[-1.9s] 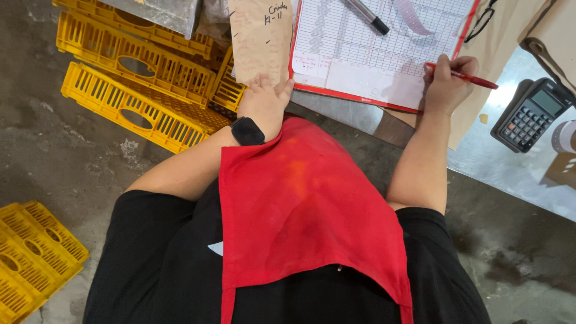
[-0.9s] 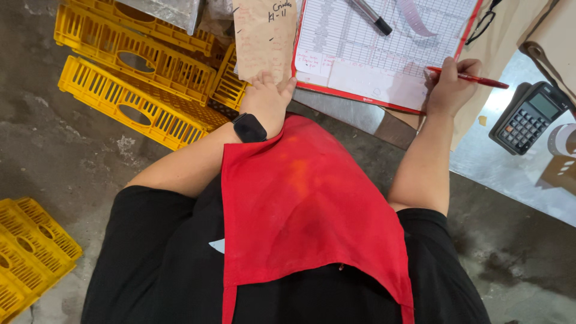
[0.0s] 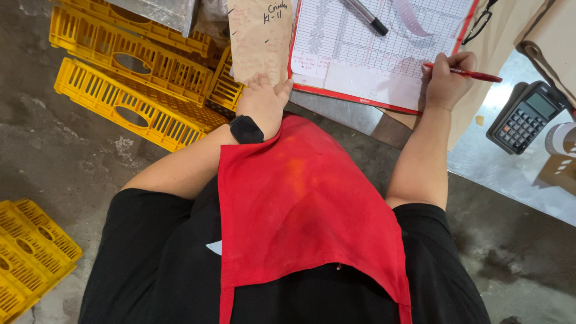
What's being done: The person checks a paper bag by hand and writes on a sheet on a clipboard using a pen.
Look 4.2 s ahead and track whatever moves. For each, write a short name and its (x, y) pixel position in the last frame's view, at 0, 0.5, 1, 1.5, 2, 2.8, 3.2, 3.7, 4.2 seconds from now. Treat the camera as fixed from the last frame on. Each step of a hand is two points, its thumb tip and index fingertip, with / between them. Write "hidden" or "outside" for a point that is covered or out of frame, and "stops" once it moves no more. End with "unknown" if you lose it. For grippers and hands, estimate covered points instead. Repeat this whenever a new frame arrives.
red pen: (463, 72) (462, 73) (462, 72) (462, 73) (461, 73) (464, 71) (460, 72) (460, 71) (475, 81)
right hand: (441, 56)/(449, 65) (440, 54)/(449, 63) (441, 56)/(448, 63) (441, 57)/(448, 64) (440, 60)/(446, 67) (442, 56)/(451, 64) (438, 55)/(447, 64) (439, 56)/(447, 64) (455, 56)/(463, 67)

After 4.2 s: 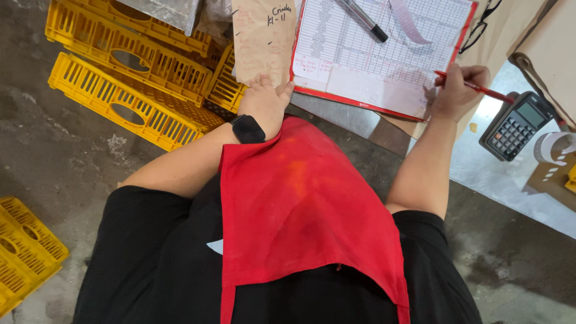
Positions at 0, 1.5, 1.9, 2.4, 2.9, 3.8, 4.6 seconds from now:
red pen: (474, 86) (426, 128) (401, 131) (399, 131) (398, 134) (392, 129) (393, 129)
left hand: (275, 104)/(289, 79) (277, 102)/(288, 82) (279, 102)/(290, 82) (275, 103)/(277, 83) (274, 104)/(276, 83) (269, 108)/(274, 84) (268, 108)/(272, 85)
right hand: (455, 62)/(463, 73) (427, 102)/(428, 100) (391, 111)/(397, 108) (387, 111)/(396, 108) (392, 107)/(398, 104) (383, 112)/(390, 106) (383, 113)/(390, 106)

